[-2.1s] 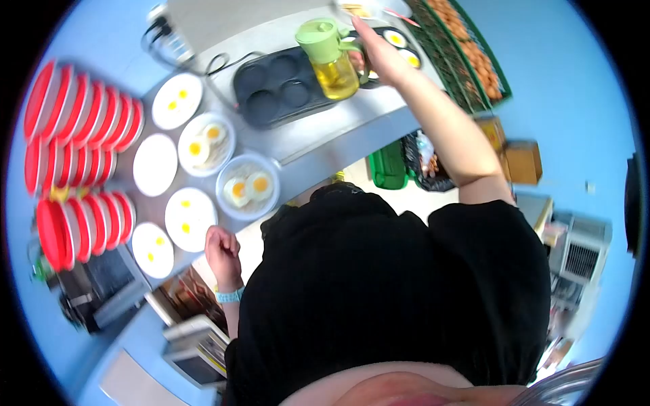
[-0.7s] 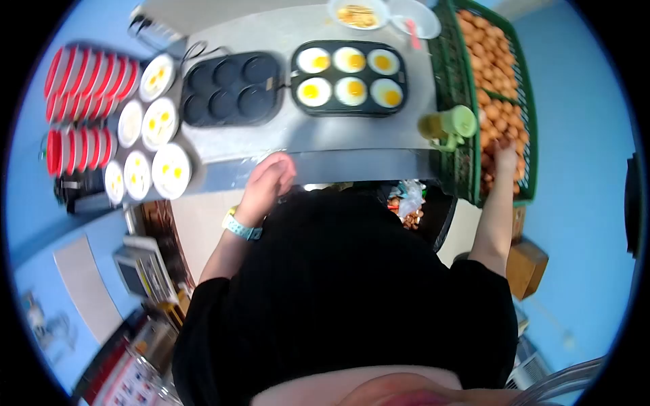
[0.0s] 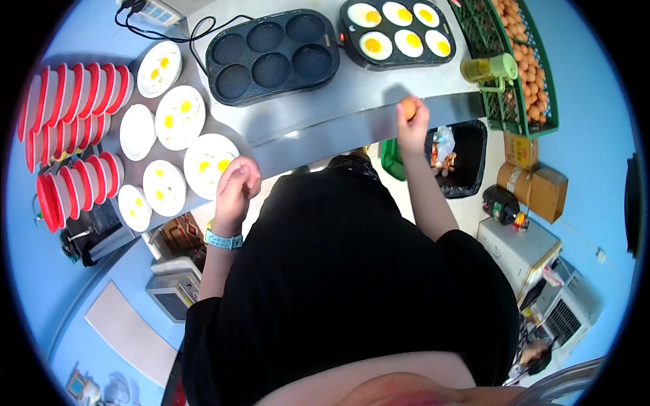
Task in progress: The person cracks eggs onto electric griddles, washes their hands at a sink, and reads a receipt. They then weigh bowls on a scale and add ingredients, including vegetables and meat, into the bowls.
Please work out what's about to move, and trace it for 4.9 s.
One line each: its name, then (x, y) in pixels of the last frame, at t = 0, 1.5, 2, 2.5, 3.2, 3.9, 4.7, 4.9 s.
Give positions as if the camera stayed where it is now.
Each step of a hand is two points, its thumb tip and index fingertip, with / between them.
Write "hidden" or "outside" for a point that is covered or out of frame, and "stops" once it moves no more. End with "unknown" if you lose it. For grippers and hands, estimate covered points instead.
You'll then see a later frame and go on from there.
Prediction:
brown egg: (407, 108) (306, 8) (305, 12) (302, 9) outside (469, 155) hidden hidden
brown egg: hidden hidden hidden hidden hidden hidden (549, 112) (524, 122)
left hand: (244, 167)/(253, 177) (303, 15)/(302, 3) (300, 18)/(299, 5) (298, 15)/(299, 4) outside (340, 120)/(355, 115) (367, 111)/(377, 105) (335, 127)/(346, 120)
right hand: (398, 108)/(412, 98) (303, 11)/(301, 10) (301, 20)/(302, 11) (302, 17)/(300, 7) outside (465, 159)/(478, 155) (543, 106)/(551, 109) (531, 122)/(523, 108)

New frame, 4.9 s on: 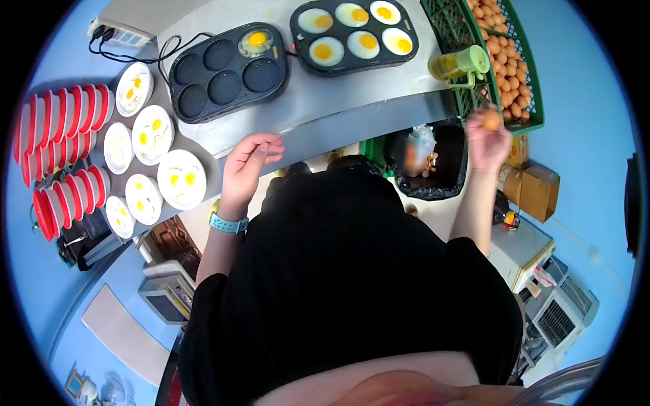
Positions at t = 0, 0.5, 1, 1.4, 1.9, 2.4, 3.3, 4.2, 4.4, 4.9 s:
brown egg: (492, 120) (349, 116) (302, 109) (246, 77) (253, 63) (255, 66) (274, 53) hidden hidden hidden
left hand: (263, 146)/(275, 137) (197, 185)/(208, 178) (220, 155)/(224, 135) (236, 88)/(239, 70) (241, 76)/(244, 59) (242, 73)/(247, 57) (249, 67)/(257, 43) (361, 121)/(364, 115) (337, 137)/(339, 132) (248, 167)/(255, 161)
right hand: (500, 120)/(490, 105) (338, 117)/(356, 104) (317, 99)/(296, 103) (240, 83)/(239, 77) (252, 71)/(252, 60) (259, 75)/(251, 59) (286, 50)/(276, 37) (492, 95)/(496, 87) (501, 96)/(504, 91) (344, 122)/(352, 109)

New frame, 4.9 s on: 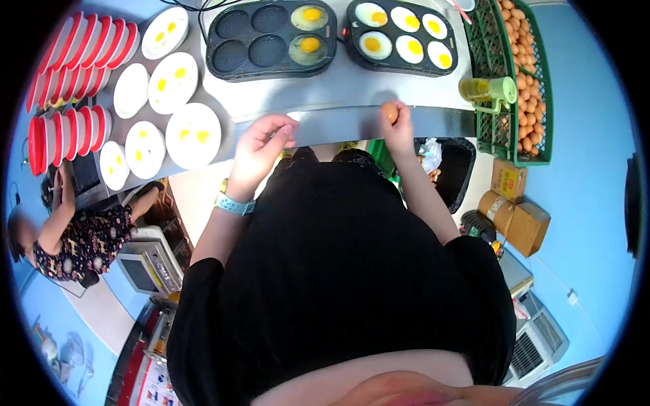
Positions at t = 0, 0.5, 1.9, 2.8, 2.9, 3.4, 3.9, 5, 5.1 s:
brown egg: (390, 112) (370, 107) (256, 21) (261, 2) outside outside (438, 149) hidden hidden
brown egg: hidden hidden hidden hidden hidden hidden hidden (445, 133) (395, 131)
left hand: (288, 129)/(296, 124) (212, 154)/(219, 151) (242, 26)/(249, 9) (252, 4)/outside (252, 4)/outside outside (289, 92)/(307, 85) (343, 125)/(354, 118) (324, 126)/(336, 119)
right hand: (379, 114)/(387, 105) (361, 106)/(377, 98) (250, 30)/(257, 15) (257, 8)/outside (260, 5)/outside (255, 0)/outside (426, 153)/(451, 146) (451, 135)/(448, 121) (397, 125)/(395, 118)

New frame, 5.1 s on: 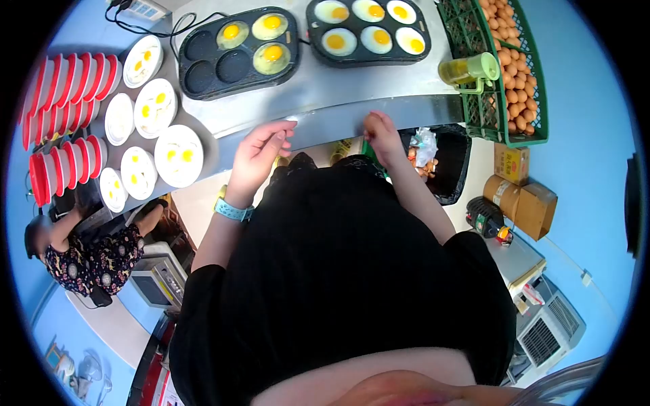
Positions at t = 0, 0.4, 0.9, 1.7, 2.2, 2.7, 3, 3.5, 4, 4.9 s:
brown egg: (370, 127) (336, 105) (227, 88) (214, 56) (193, 50) (314, 53) (455, 162) hidden hidden hidden
brown egg: hidden hidden hidden hidden hidden hidden hidden hidden (402, 126) (252, 85)
left hand: (281, 135)/(293, 126) (209, 157)/(220, 149) (217, 99)/(219, 76) (206, 64)/(211, 47) (178, 61)/(185, 47) (262, 70)/(268, 35) (339, 136)/(353, 127) (380, 125)/(388, 115) (308, 131)/(316, 123) (191, 114)/(195, 93)
right hand: (371, 121)/(368, 113) (329, 106)/(339, 92) (233, 81)/(225, 81) (209, 67)/(212, 46) (203, 58)/(196, 36) (312, 60)/(314, 42) (451, 168)/(473, 165) (494, 97)/(499, 91) (400, 125)/(396, 117) (255, 72)/(243, 74)

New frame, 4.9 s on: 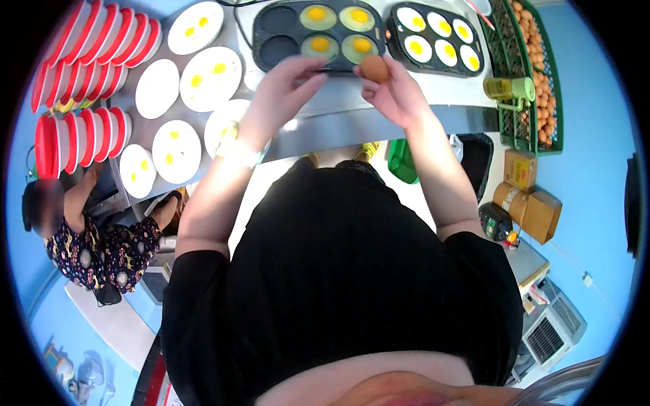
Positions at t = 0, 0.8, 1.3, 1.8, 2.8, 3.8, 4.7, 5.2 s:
brown egg: (375, 69) outside outside outside hidden hidden hidden hidden
brown egg: hidden hidden hidden hidden hidden (426, 102) (299, 55) (277, 33)
left hand: (322, 79)/(325, 59) (265, 1)/outside outside outside (483, 133)/(483, 132) (359, 129)/(363, 129) (290, 58)/(293, 39) (267, 40)/(269, 27)
right hand: (383, 58)/(366, 56) (271, 5)/outside (271, 0)/outside outside (545, 122)/(551, 117) (417, 106)/(424, 94) (301, 46)/(289, 52) (270, 43)/(277, 28)

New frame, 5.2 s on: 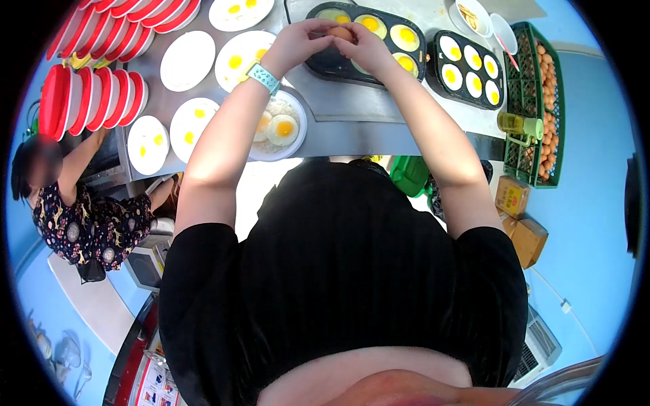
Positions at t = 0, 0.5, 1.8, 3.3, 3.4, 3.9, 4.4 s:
left hand: (332, 40)/(334, 27) (330, 42)/(333, 28) (328, 33)/(337, 22) (437, 233)/(446, 228) (452, 321)/(470, 332) outside (176, 352)/(171, 348)
right hand: (332, 43)/(338, 29) (333, 44)/(334, 30) (347, 42)/(339, 18) (471, 202)/(485, 197) (473, 194)/(483, 186) (372, 216)/(367, 213) (198, 264)/(202, 270)

